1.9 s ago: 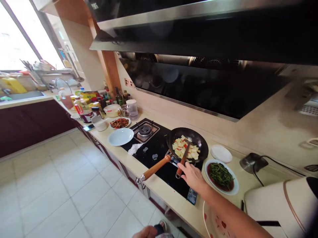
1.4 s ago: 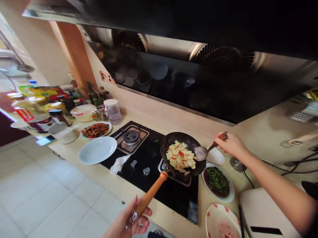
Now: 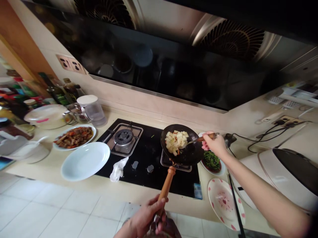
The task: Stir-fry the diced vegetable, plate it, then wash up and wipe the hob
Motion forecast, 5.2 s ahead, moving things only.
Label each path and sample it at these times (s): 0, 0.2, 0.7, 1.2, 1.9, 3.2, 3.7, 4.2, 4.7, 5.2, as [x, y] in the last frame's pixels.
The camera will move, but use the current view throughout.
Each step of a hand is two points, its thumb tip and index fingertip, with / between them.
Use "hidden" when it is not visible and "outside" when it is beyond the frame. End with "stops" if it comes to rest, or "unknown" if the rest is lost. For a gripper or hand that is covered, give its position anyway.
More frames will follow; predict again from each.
metal spatula with wooden handle: [195, 141] [201, 142] [202, 139] [201, 152] [204, 163] [210, 163] [210, 167] [206, 160] [210, 159] [209, 153]
diced pale vegetable with red chili: [176, 141] [174, 143] [174, 148] [174, 149] [178, 146] stops
right hand: [204, 136]/[202, 138] [210, 140]/[209, 140] [210, 140]/[208, 139] [215, 157]/[211, 154] [218, 173]/[215, 170] [218, 170]/[216, 168] [225, 173]/[221, 172] [218, 166]/[214, 165] [221, 169]/[218, 166] [212, 166]/[210, 160]

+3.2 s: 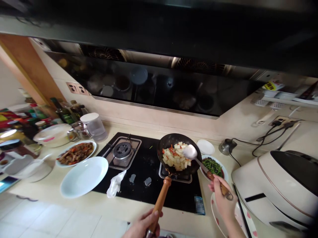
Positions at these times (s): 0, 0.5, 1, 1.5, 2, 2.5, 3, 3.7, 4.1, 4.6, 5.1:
metal spatula with wooden handle: [205, 169] [204, 173] [201, 167] [204, 165] [202, 159] [199, 160] [201, 175] [189, 146] [188, 146] [194, 153] [200, 150]
left hand: [157, 206]/[161, 215] [158, 207]/[162, 216] [157, 207]/[161, 215] [157, 207]/[161, 215] [158, 208]/[162, 216] [156, 211]/[162, 216] [156, 211]/[161, 217] [165, 208]/[165, 211] stops
right hand: [211, 175]/[210, 174] [218, 179]/[216, 179] [211, 172]/[209, 171] [213, 174]/[212, 172] [205, 172]/[203, 166] [202, 174]/[198, 167] [211, 193]/[208, 187] [194, 144]/[193, 145] [196, 146]/[194, 146] [198, 141]/[198, 143] [196, 133]/[203, 138]

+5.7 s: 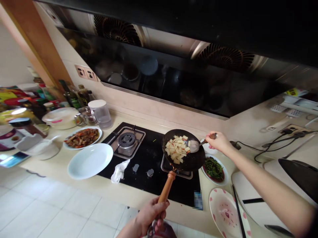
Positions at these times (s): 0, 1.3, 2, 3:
metal spatula with wooden handle: [202, 142] [191, 158] hidden [201, 166]
right hand: [205, 137]/[206, 138] [201, 166]/[195, 166] unknown

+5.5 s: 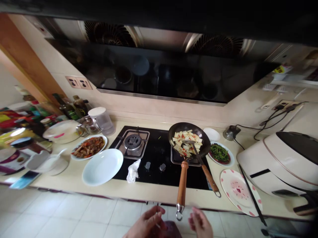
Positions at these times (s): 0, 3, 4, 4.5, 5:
yellow seasoning pouch with spout: hidden outside hidden outside [132, 192]
left hand: [162, 209]/[164, 213] outside unknown
right hand: [191, 211]/[191, 209] outside outside [117, 224]/outside [144, 191]/[146, 182]

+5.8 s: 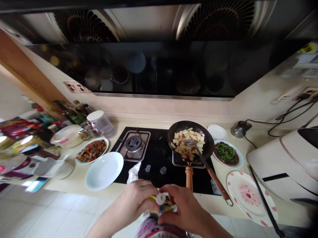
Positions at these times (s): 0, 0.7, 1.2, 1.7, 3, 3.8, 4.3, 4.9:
metal spatula with wooden handle: [206, 164] [206, 164] [206, 164] hidden [219, 169] [220, 167] [224, 168] [233, 168]
yellow seasoning pouch with spout: [162, 205] [157, 194] [155, 161] [164, 152] [167, 149] [172, 148] [176, 146] [172, 149]
left hand: [161, 200]/[159, 205] [145, 210]/[156, 190] [149, 174]/[147, 165] [158, 162]/[154, 155] [156, 158]/[153, 152] [160, 156]/[156, 151] [164, 153]/[161, 148] [162, 157]/[159, 153]
right hand: [161, 212]/[164, 201] [171, 189]/[167, 188] [228, 182]/[211, 174] unknown

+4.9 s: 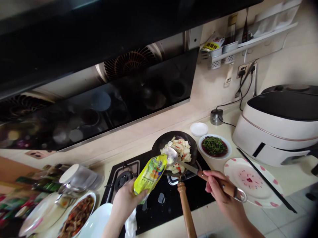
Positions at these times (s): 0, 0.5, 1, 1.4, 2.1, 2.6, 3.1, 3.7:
metal spatula with wooden handle: [198, 173] [191, 172] [189, 169] [181, 171] outside hidden hidden hidden
yellow seasoning pouch with spout: [150, 175] [154, 181] [148, 184] [143, 199] outside hidden outside outside
left hand: [143, 189]/[140, 186] [152, 195]/[148, 190] [150, 198]/[149, 187] [143, 218]/[144, 203] outside unknown
right hand: [210, 177]/[206, 174] [206, 172]/[204, 170] [204, 172]/[203, 168] [204, 193]/[192, 187] outside unknown

